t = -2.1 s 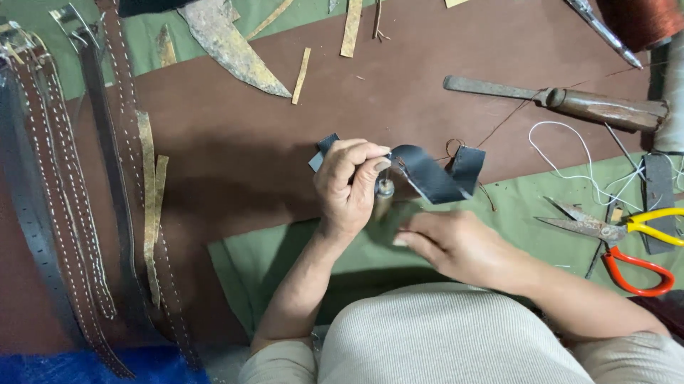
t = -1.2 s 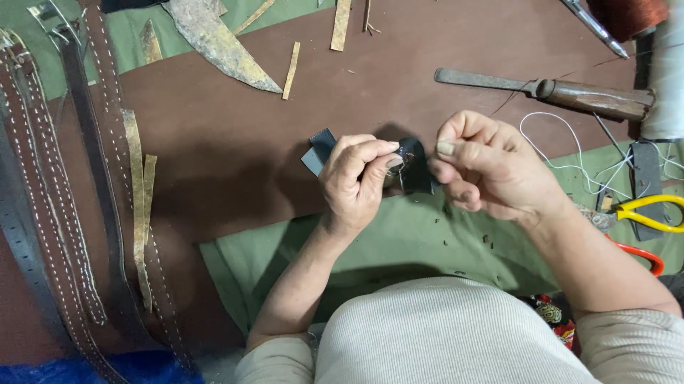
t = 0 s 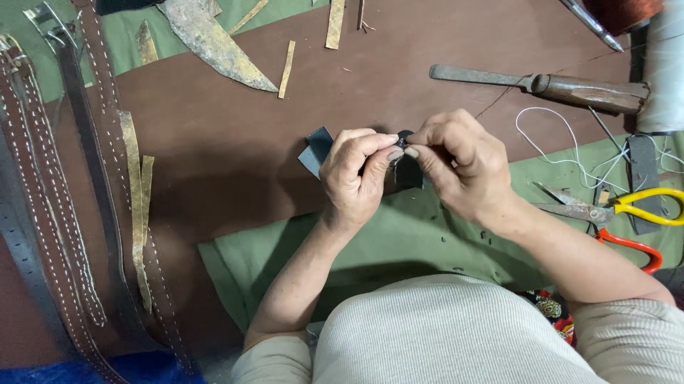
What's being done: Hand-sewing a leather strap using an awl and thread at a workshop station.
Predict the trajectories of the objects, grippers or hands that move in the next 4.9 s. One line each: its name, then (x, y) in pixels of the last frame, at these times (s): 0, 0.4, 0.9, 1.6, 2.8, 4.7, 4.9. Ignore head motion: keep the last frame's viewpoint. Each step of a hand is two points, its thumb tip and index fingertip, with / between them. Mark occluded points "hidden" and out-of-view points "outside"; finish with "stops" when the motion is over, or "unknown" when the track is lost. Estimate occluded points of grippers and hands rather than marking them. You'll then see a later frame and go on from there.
black leather strap: (400, 149) (405, 152) (403, 151) (404, 147) (408, 150) (361, 124) (360, 121)
awl with pale wooden handle: (396, 167) (396, 167) (396, 167) (396, 167) (396, 167) (396, 167) (362, 150)
needle with brown thread: (406, 144) (423, 144) (412, 140) (405, 133) (402, 124) hidden (424, 47)
left hand: (396, 146)/(395, 138) (394, 146)/(393, 138) (394, 143)/(396, 136) (396, 145)/(393, 137) (402, 151)/(403, 146) (338, 123)/(336, 130) (335, 121)/(333, 128)
right hand: (408, 147)/(413, 145) (441, 144)/(431, 138) (433, 142)/(408, 133) (405, 126)/(402, 128) (401, 130)/(412, 126) unknown

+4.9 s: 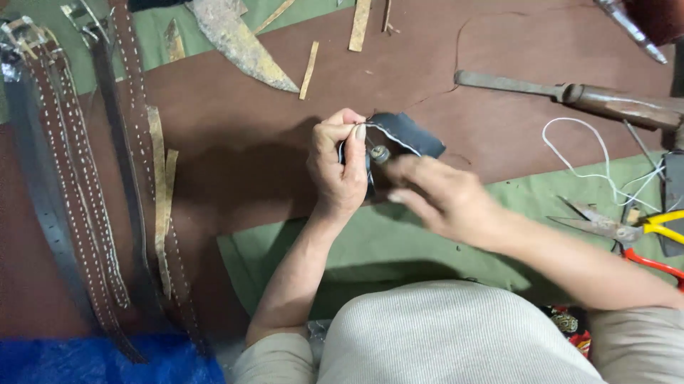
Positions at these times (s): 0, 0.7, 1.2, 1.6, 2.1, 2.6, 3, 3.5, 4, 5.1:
black leather strap: (383, 128) (386, 131) (397, 146) (402, 141) (404, 121) (403, 120) (404, 121) (403, 128) (392, 142) (394, 147)
awl with pale wooden handle: (383, 159) (400, 171) (425, 194) (430, 193) (428, 175) (429, 184) (430, 194) (435, 191) (434, 186) (432, 192)
left hand: (357, 128)/(355, 134) (358, 132)/(358, 137) (377, 142)/(380, 141) (377, 146)/(396, 137) (376, 142)/(391, 124) (382, 142)/(390, 125) (381, 142)/(383, 124) (382, 145)/(379, 137) (381, 148)/(382, 145) (389, 158)/(383, 146)
right hand: (401, 186)/(398, 165) (391, 183)/(385, 173) (434, 175)/(409, 200) (435, 181)/(412, 196) (420, 189)/(422, 164) (432, 184)/(424, 189) (434, 180)/(418, 193) (441, 183)/(421, 191) (425, 198)/(435, 174) (432, 197)/(421, 193)

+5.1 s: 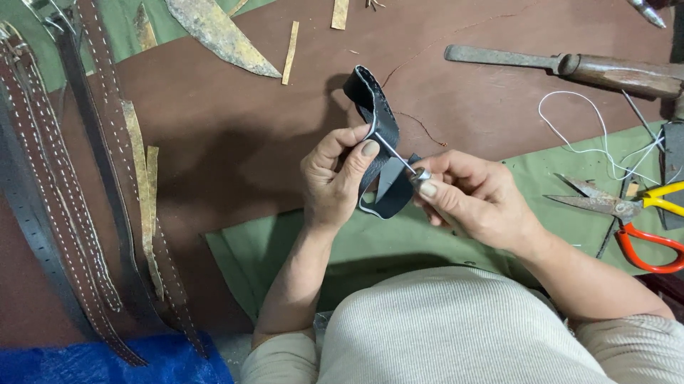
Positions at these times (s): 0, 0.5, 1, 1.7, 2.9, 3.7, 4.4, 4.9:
black leather strap: (379, 133) (363, 127) (363, 126) (359, 123) (362, 120) (360, 120) (360, 115) (360, 113)
awl with pale wooden handle: (421, 179) (418, 174) (419, 174) (416, 163) (414, 181) (413, 167) (422, 174) (423, 181)
left hand: (376, 145)/(368, 133) (365, 138)/(362, 130) (363, 136)/(357, 130) (366, 140)/(358, 135) (356, 136)/(350, 134) (352, 134)/(351, 129) (363, 138)/(378, 125) (357, 132)/(372, 114)
right hand: (421, 184)/(410, 181) (411, 185)/(419, 159) (427, 184)/(411, 172) (416, 170)/(416, 148) (420, 164)/(412, 186) (403, 180)/(413, 161) (425, 181)/(420, 175) (431, 178)/(421, 186)

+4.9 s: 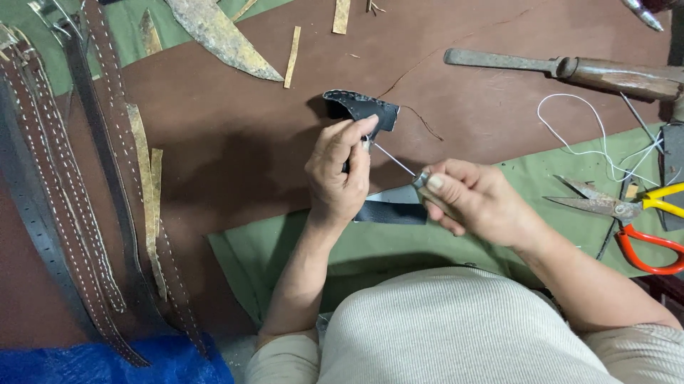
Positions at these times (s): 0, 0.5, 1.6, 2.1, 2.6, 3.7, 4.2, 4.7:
black leather strap: (361, 117) (376, 126) (386, 141) (396, 109) (388, 100) (387, 116) (389, 111) (388, 110)
awl with pale wooden handle: (423, 183) (434, 169) (438, 168) (435, 103) (424, 124) (425, 125) (422, 124) (423, 130)
left hand: (358, 136)/(373, 118) (376, 137)/(388, 117) (384, 120)/(381, 97) (385, 74)/(385, 47) (379, 75)/(381, 57) (382, 73)/(386, 55) (380, 74)/(389, 63) (376, 73)/(386, 62)
right hand: (431, 181)/(421, 189) (427, 186)/(438, 157) (446, 159)/(437, 169) (422, 112)/(439, 87) (428, 101)/(420, 125) (422, 109)/(419, 125) (418, 117)/(414, 134) (423, 110)/(412, 130)

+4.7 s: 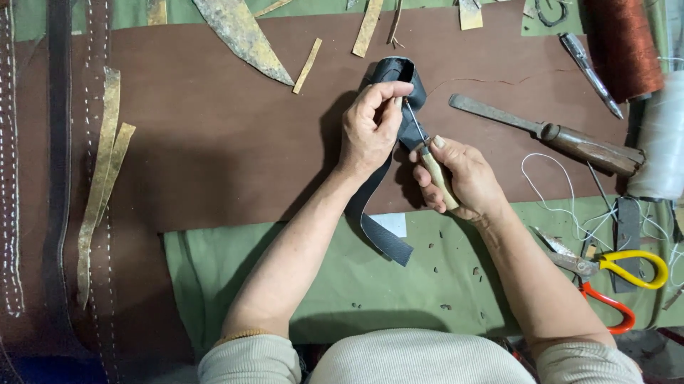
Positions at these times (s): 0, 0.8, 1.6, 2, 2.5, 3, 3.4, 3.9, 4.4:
awl with pale wooden handle: (429, 159) (429, 162) (427, 164) (434, 156) (439, 149) (440, 145) (440, 156) (441, 151) (445, 140)
left hand: (395, 96)/(408, 87) (398, 96)/(412, 88) (399, 96)/(412, 87) (401, 99)/(413, 89) (407, 104)/(416, 89) (406, 101)/(418, 86) (401, 98)/(415, 85) (411, 102)/(412, 92) (410, 104)/(411, 97)
right hand: (432, 140)/(417, 158) (431, 142)/(416, 156) (432, 142)/(419, 155) (437, 133)/(419, 163) (434, 145)/(433, 147) (437, 140)/(429, 156) (441, 138)/(434, 159) (444, 142)/(430, 148) (430, 152)/(449, 133)

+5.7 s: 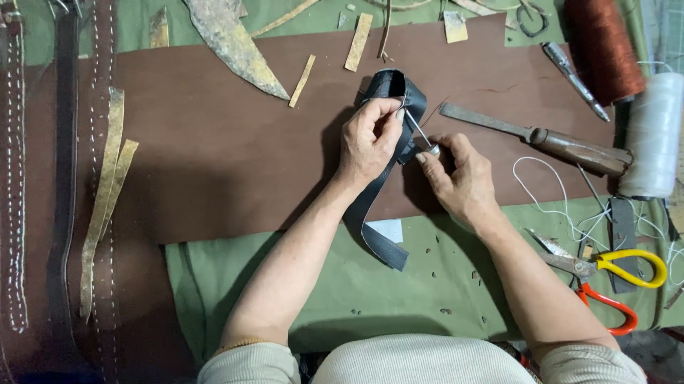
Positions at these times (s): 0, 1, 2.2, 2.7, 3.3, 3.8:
awl with pale wooden handle: (434, 151) (432, 167) (434, 160) (439, 162) (424, 163) (478, 126)
left hand: (400, 113)/(400, 108) (395, 112)/(397, 106) (393, 108)/(394, 103) (396, 109)/(399, 104) (386, 105)/(390, 100) (403, 111)/(406, 105)
right hand: (421, 158)/(433, 140) (435, 154)/(418, 158) (441, 157)/(422, 157) (448, 151)/(424, 171) (430, 164)/(427, 174) (451, 130)/(449, 118)

